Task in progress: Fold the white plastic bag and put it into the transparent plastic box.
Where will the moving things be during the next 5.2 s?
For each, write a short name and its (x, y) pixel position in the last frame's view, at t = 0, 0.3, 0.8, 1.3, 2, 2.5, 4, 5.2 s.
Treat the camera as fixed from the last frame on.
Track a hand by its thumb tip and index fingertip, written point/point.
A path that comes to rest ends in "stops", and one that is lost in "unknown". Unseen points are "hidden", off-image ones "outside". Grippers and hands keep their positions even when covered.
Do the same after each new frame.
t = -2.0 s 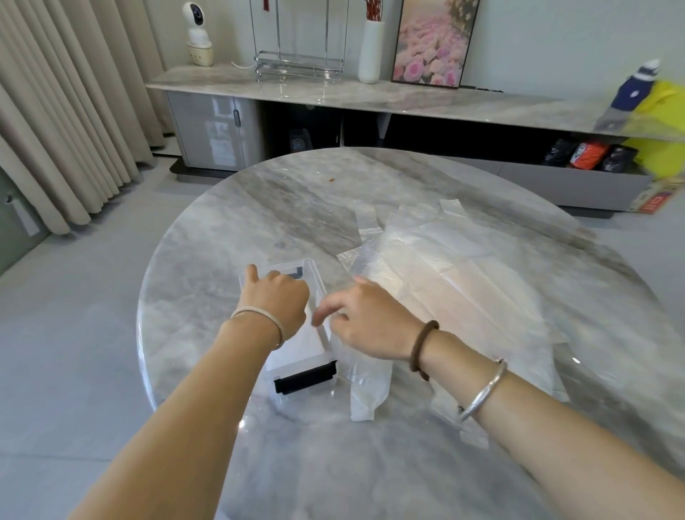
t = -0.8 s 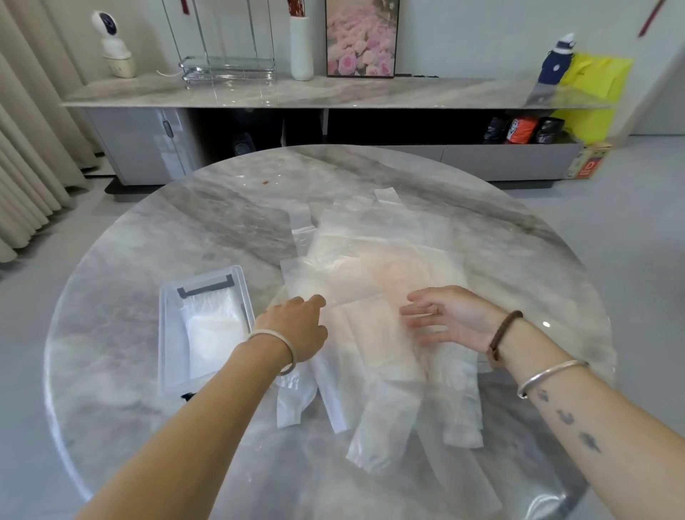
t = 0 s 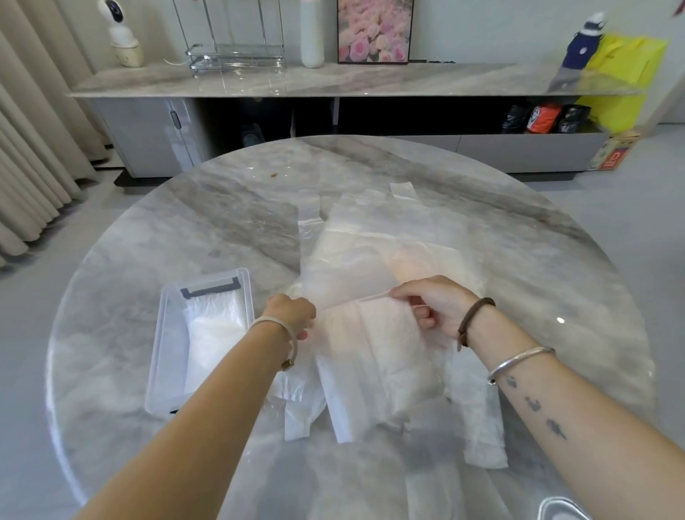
white plastic bag: (377, 359) (384, 336) (386, 312) (362, 316) (360, 341) (381, 331) (357, 286) (190, 325)
left hand: (307, 313)/(296, 309) (324, 281)/(318, 267) (329, 241)/(335, 255) (332, 233)/(334, 244) (379, 242)/(396, 252) (345, 214)/(417, 254) (347, 301)/(356, 288) (176, 309)/(158, 290)
right hand: (388, 295)/(403, 295) (409, 269)/(413, 267) (423, 253)/(439, 253) (402, 273)/(396, 254) (355, 273)/(358, 248) (379, 260)/(408, 255) (415, 236)/(409, 234) (237, 309)/(227, 305)

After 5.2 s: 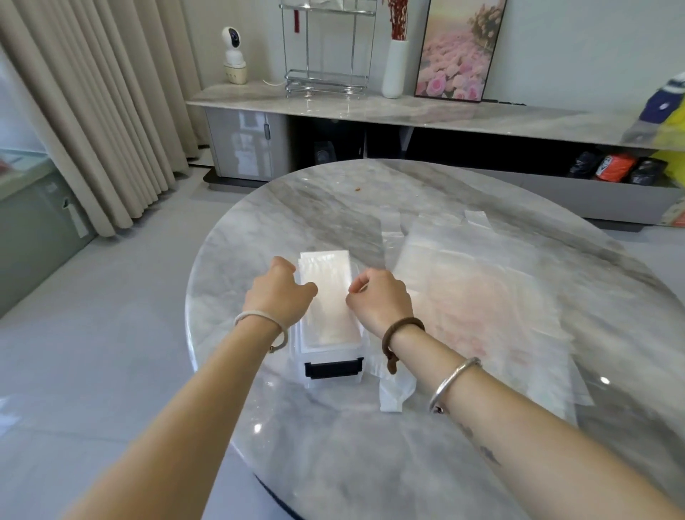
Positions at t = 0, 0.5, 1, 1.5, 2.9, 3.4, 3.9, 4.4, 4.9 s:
white plastic bag: (326, 298) (325, 305) (329, 315) (344, 314) stops
white plastic bag: (476, 311) (476, 311) (476, 311) (476, 311) (480, 339) (486, 347) (499, 343) (448, 363) (443, 369)
left hand: (309, 285)/(290, 269) (310, 302)/(307, 286) (317, 312)/(321, 304) (331, 277)/(343, 273) (449, 362)/(451, 326) (491, 360)/(469, 324) (468, 362)/(465, 333) (389, 287)/(383, 263) (432, 333)/(430, 327)
right hand: (356, 293)/(346, 289) (351, 300)/(343, 301) (340, 307)/(342, 310) (388, 285)/(377, 288) (539, 326)/(570, 322) (548, 323)/(560, 318) (522, 314)/(522, 298) (487, 335)/(480, 339) (464, 339)/(483, 345)

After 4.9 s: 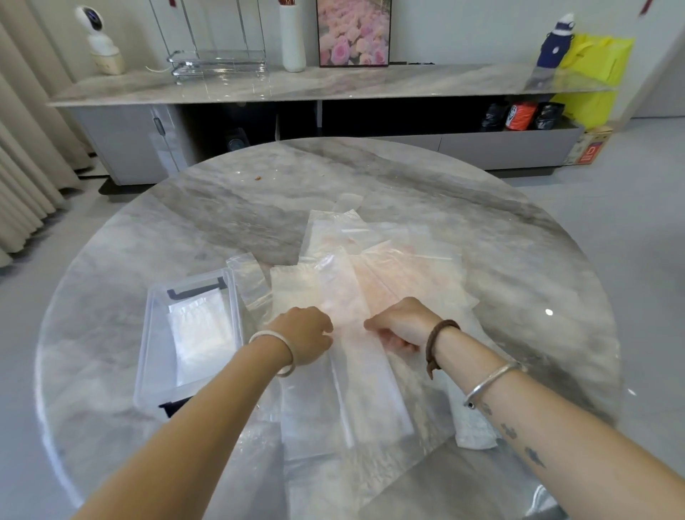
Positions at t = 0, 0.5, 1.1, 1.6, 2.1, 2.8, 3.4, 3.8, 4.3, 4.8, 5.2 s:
white plastic bag: (342, 365) (387, 327) (398, 318) (393, 300) (384, 320) (382, 321) (379, 321) (380, 308) (365, 303) (368, 305) (359, 303)
left hand: (329, 328)/(333, 320) (330, 314)/(319, 299) (357, 305)/(366, 316) (350, 266)/(392, 282) (339, 301)/(352, 284) (322, 283)/(329, 275) (331, 284)/(328, 265) (356, 304)/(355, 284) (354, 291)/(357, 304) (349, 296)/(358, 285) (335, 290)/(338, 283)
right hand: (364, 326)/(379, 330) (401, 278)/(403, 274) (422, 270)/(426, 263) (414, 252)/(415, 245) (415, 286)/(412, 274) (416, 277)/(413, 267) (392, 279)/(386, 275) (398, 274)/(389, 265) (378, 290)/(359, 275) (372, 290)/(363, 274) (380, 254)/(373, 288)

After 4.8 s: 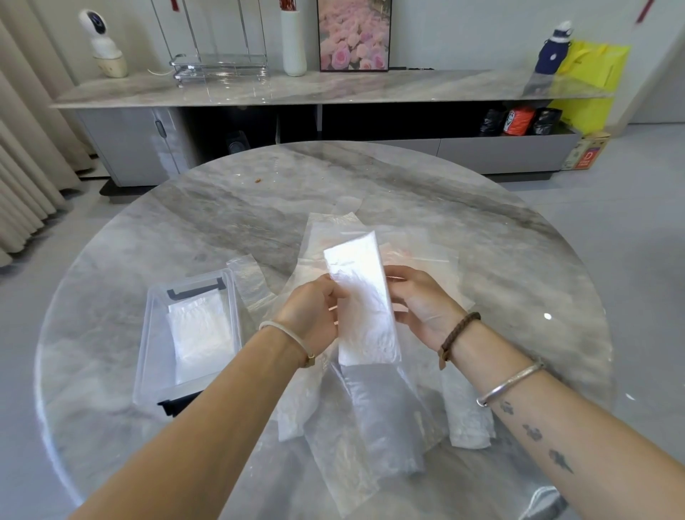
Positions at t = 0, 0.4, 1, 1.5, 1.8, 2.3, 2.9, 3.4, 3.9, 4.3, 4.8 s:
white plastic bag: (364, 306) (355, 303) (359, 318) (371, 306) (373, 301) (376, 307) (372, 313) (354, 302) (341, 292) (337, 288) (242, 293)
left hand: (346, 297)/(355, 286) (332, 291)/(335, 284) (322, 295)/(311, 284) (322, 287)/(327, 255) (369, 275)/(366, 258) (347, 265)/(371, 273) (377, 289)/(375, 274) (353, 290)/(353, 281) (331, 292)/(323, 274) (321, 293)/(335, 260) (227, 298)/(236, 257)
right hand: (368, 291)/(360, 275) (377, 256)/(369, 289) (363, 287)/(365, 276) (373, 278)/(374, 258) (373, 278)/(372, 259) (375, 277)/(378, 254) (362, 273)/(367, 266) (352, 268)/(360, 289) (354, 271)/(357, 283) (337, 294)/(352, 283) (241, 295)/(262, 274)

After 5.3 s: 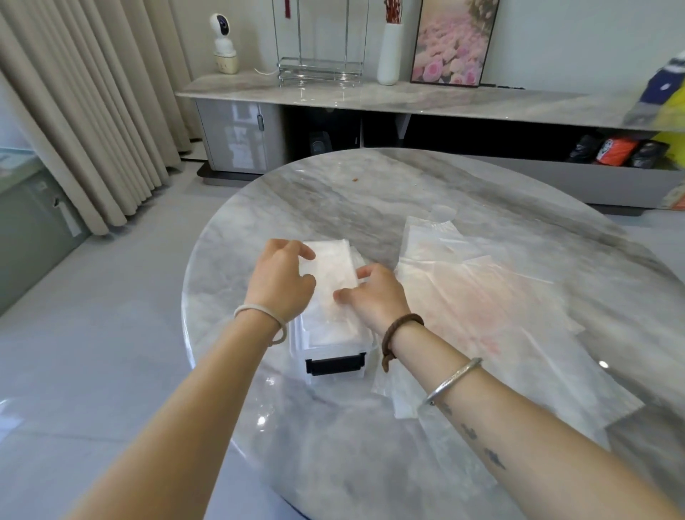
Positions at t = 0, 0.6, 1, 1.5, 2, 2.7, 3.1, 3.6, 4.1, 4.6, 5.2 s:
white plastic bag: (326, 292) (332, 305) (329, 313) (335, 318) (333, 305) stops
white plastic bag: (487, 365) (487, 365) (487, 365) (487, 365) (487, 365) (495, 354) (505, 353) (480, 352) (542, 331) (490, 326) (498, 309)
left hand: (299, 270)/(307, 249) (315, 299)/(323, 284) (317, 297)/(323, 284) (318, 302)/(327, 294) (433, 296)/(444, 277) (472, 346)/(459, 305) (466, 327)/(467, 309) (405, 315)/(397, 300) (439, 291)/(428, 304) (444, 280)/(435, 260) (436, 260)/(444, 258)
right hand: (334, 289)/(348, 273) (349, 284)/(346, 272) (352, 313)/(361, 324) (345, 292)/(347, 302) (478, 304)/(472, 300) (536, 308)/(530, 305) (496, 287)/(507, 291) (486, 326)/(503, 335) (516, 275)/(509, 287) (518, 281)/(527, 261) (504, 283)/(505, 257)

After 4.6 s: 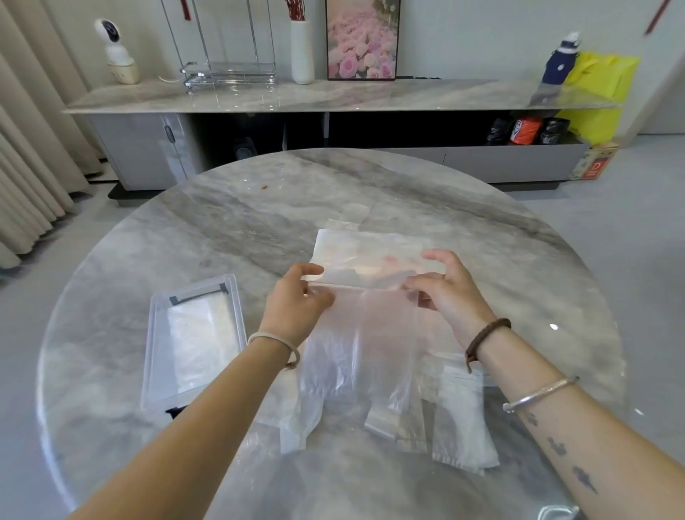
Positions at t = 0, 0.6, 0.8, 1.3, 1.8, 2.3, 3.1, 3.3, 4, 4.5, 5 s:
white plastic bag: (362, 338) (359, 321) (358, 317) (362, 316) (362, 324) (378, 352) (368, 305) (346, 279) (374, 294) (369, 308) (366, 298)
left hand: (330, 290)/(322, 269) (315, 271)/(321, 267) (314, 269)/(313, 254) (321, 268)/(323, 269) (322, 273)/(324, 271) (346, 329)/(327, 289) (314, 299)/(333, 279) (323, 305)/(336, 288) (349, 308)/(358, 295) (331, 295)/(348, 286) (337, 298)/(337, 286)
right hand: (404, 280)/(412, 257) (388, 285)/(387, 256) (397, 274)/(396, 255) (401, 267)/(401, 269) (389, 296)/(384, 286) (403, 329)/(413, 322) (427, 267)/(422, 284) (417, 285)/(410, 280) (397, 289)/(385, 276) (401, 286)/(386, 276) (406, 280)/(395, 254)

